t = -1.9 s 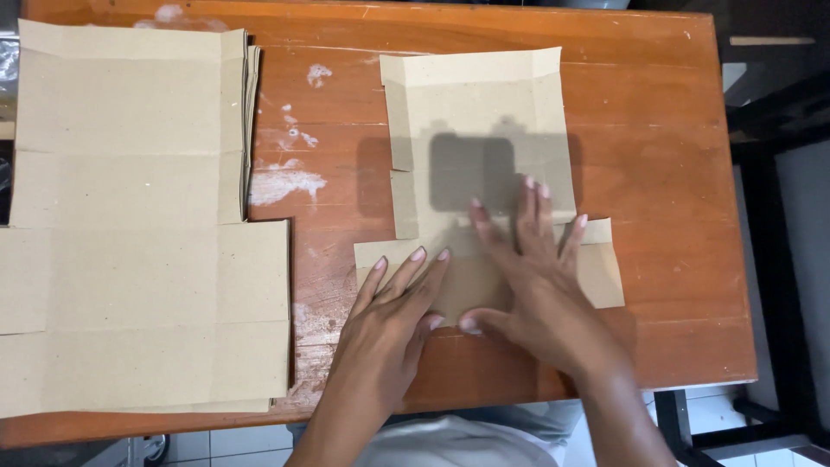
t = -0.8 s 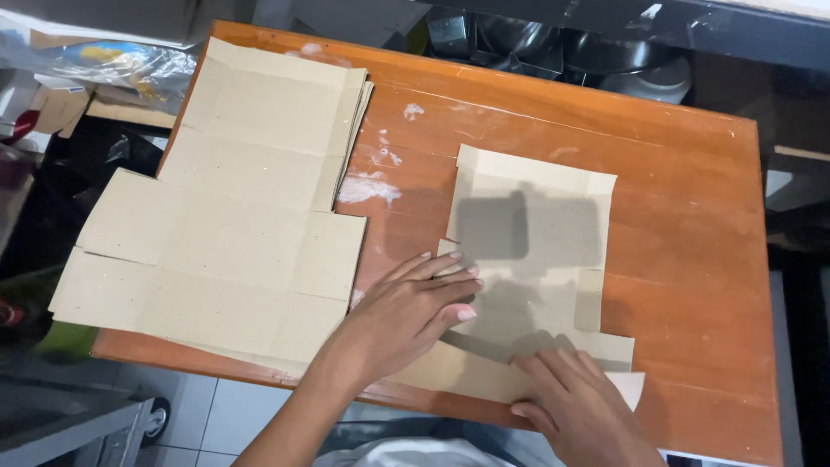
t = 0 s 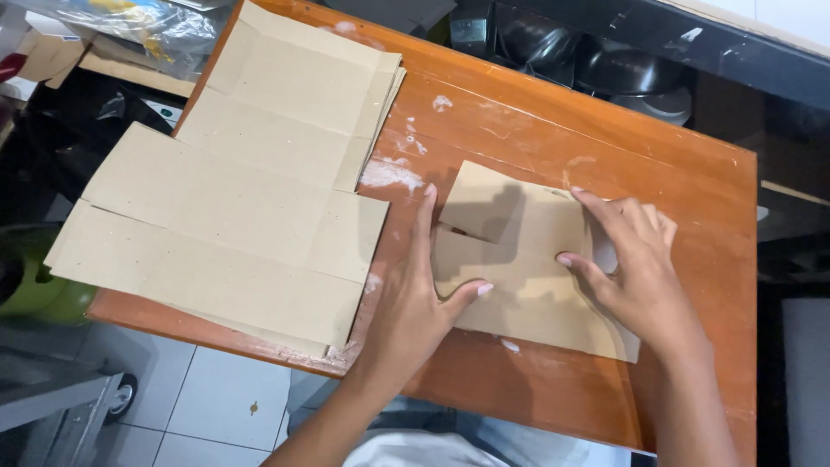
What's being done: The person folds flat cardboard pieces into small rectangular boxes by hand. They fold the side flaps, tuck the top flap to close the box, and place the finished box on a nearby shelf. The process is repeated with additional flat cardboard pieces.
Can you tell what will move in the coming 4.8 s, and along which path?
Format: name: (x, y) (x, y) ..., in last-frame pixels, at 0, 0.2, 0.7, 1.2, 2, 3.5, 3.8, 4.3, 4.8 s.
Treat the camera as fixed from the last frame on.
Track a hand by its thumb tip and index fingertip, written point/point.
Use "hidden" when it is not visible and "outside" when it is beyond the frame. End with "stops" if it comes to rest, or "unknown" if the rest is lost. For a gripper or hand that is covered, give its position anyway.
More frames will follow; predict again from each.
brown cardboard box blank: (532, 266) (540, 269) (533, 264) (538, 263) (536, 266) (537, 306) (532, 292) (548, 278) (572, 263)
left hand: (491, 283)/(429, 188) (489, 288)/(488, 227) (487, 290)/(498, 243) (476, 306)/(487, 266) (458, 300)/(489, 262) (472, 280)/(496, 233) (503, 208)/(541, 136) (528, 199)/(533, 142) (510, 190)/(518, 119)
right hand: (562, 257)/(572, 195) (546, 267)/(560, 202) (568, 338)/(581, 248) (455, 318)/(479, 217) (466, 314)/(490, 209) (528, 416)/(495, 381) (481, 417)/(491, 360) (532, 289)/(532, 233) (583, 185)/(609, 125)

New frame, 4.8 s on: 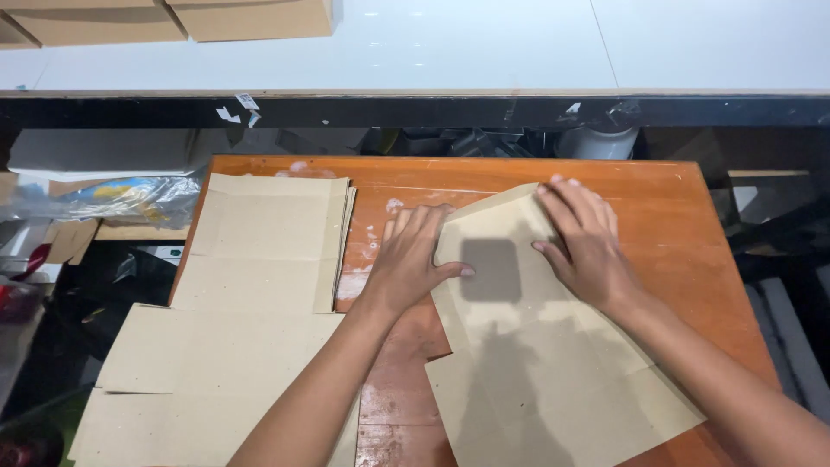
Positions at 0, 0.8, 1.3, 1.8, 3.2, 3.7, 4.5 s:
brown cardboard box blank: (545, 324) (510, 334) (508, 333) (519, 325) (537, 338) (534, 335) (523, 337)
left hand: (466, 273)/(455, 210) (455, 275)/(456, 241) (453, 275)/(453, 246) (453, 275)/(447, 244) (468, 297)/(441, 237) (462, 299)/(437, 240) (461, 297)/(438, 238)
right hand: (535, 246)/(537, 191) (493, 243)/(483, 222) (521, 221)/(529, 231) (460, 271)/(446, 228) (435, 263)/(440, 228) (440, 270)/(441, 235) (459, 233)/(465, 215)

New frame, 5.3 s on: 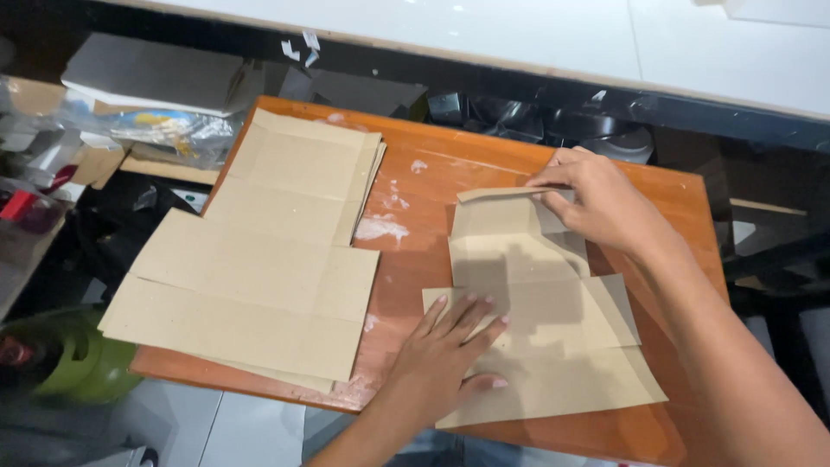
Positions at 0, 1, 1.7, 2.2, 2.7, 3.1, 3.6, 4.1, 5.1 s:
brown cardboard box blank: (534, 305) (524, 319) (524, 324) (527, 330) (536, 337) (534, 336) (536, 341) (541, 298) (533, 276)
left hand: (505, 381)/(505, 320) (490, 323)/(481, 285) (490, 324)/(490, 278) (491, 329)/(491, 283) (491, 335)/(491, 289) (462, 461)/(457, 374) (429, 432)/(436, 388) (418, 398)/(422, 358) (496, 426)/(504, 387)
right hand: (535, 192)/(525, 189) (471, 285)/(472, 235) (491, 281)/(490, 237) (492, 284)/(499, 241) (563, 330)/(573, 252) (578, 300)/(549, 251) (554, 287)/(531, 233) (493, 398)/(501, 322) (474, 343)/(498, 273)

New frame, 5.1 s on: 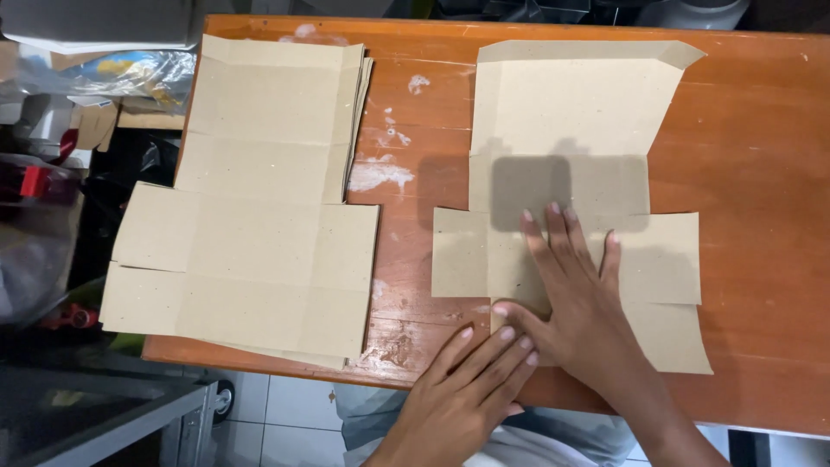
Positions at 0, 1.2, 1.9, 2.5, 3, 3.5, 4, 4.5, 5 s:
brown cardboard box blank: (571, 218) (564, 212) (567, 213) (588, 208) (576, 211) (573, 208) (575, 208) stops
left hand: (526, 395)/(534, 355) (479, 385)/(512, 357) (502, 366)/(435, 274) (520, 336)/(438, 264) (549, 353)/(536, 291) (549, 351)/(534, 288) (545, 352)/(534, 291) (554, 362)/(536, 293) (555, 367)/(536, 292)
right hand: (497, 305)/(523, 217) (483, 333)/(502, 222) (541, 215)/(539, 169) (554, 215)/(548, 169) (534, 230)/(543, 162) (488, 215)/(507, 121) (488, 241)/(508, 129) (504, 273)/(472, 169) (484, 278)/(458, 184)

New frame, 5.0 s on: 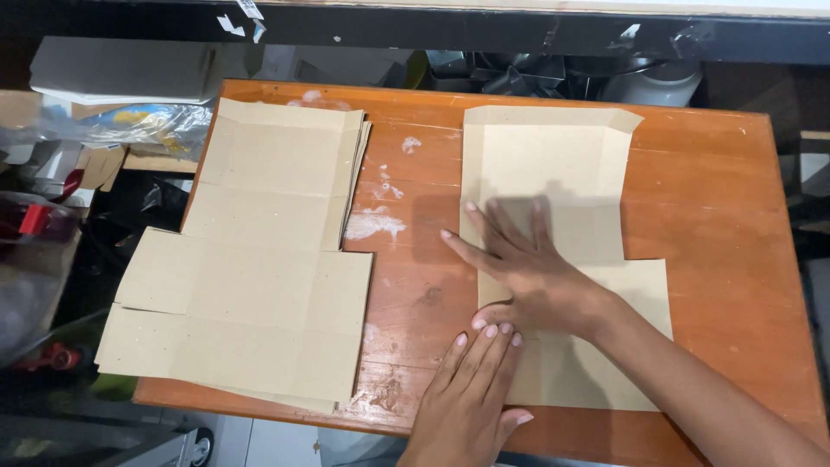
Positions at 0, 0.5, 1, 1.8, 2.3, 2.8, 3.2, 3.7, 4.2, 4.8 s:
brown cardboard box blank: (554, 259) (556, 263) (556, 274) (549, 271) (552, 274) (552, 273) (559, 273) (568, 278) (557, 277) (558, 277)
left hand: (536, 410)/(516, 336) (535, 414)/(518, 342) (514, 317)/(478, 244) (553, 362)/(494, 267) (548, 356)/(499, 271) (550, 355)/(499, 270) (549, 355)/(506, 271) (541, 256)/(484, 185) (543, 277)/(506, 215) (539, 278)/(507, 217)
right hand: (468, 322)/(444, 235) (481, 233)/(489, 175) (496, 221)/(487, 187) (473, 230)/(477, 149) (470, 249)/(477, 148) (469, 252)/(485, 152) (489, 184)/(515, 116) (535, 151)/(539, 115) (472, 179)/(517, 95) (473, 153)/(526, 65)

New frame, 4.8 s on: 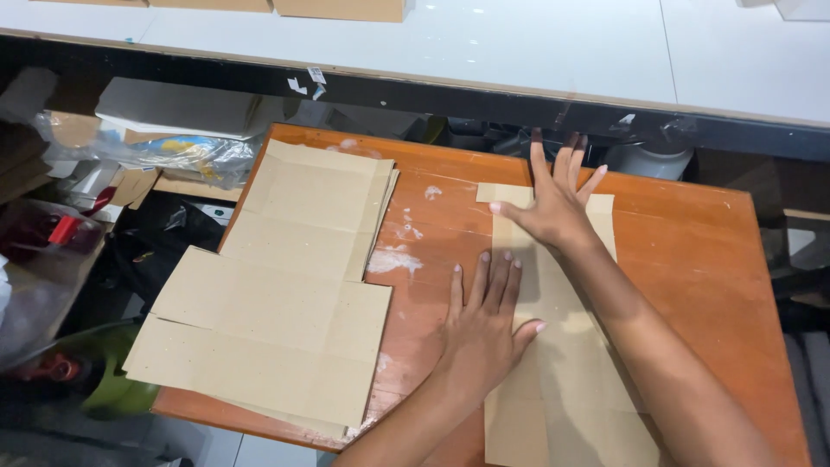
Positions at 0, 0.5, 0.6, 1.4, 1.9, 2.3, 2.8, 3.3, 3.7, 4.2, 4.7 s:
left hand: (542, 322)/(516, 263) (544, 321)/(517, 264) (545, 322)/(518, 264) (523, 250)/(500, 198) (512, 250)/(502, 213) (512, 252)/(500, 218) (513, 254)/(499, 225) (513, 254)/(498, 224) (510, 258)/(498, 222) (523, 241)/(510, 207) (523, 259)/(521, 228)
right hand: (488, 205)/(538, 135) (485, 232)/(520, 158) (486, 225)/(524, 149) (589, 165)/(574, 160) (501, 199)/(501, 176) (488, 200)/(502, 157) (485, 195)/(505, 154) (487, 193)/(502, 152) (567, 165)/(565, 153) (598, 224)/(592, 207) (566, 217)/(564, 218)

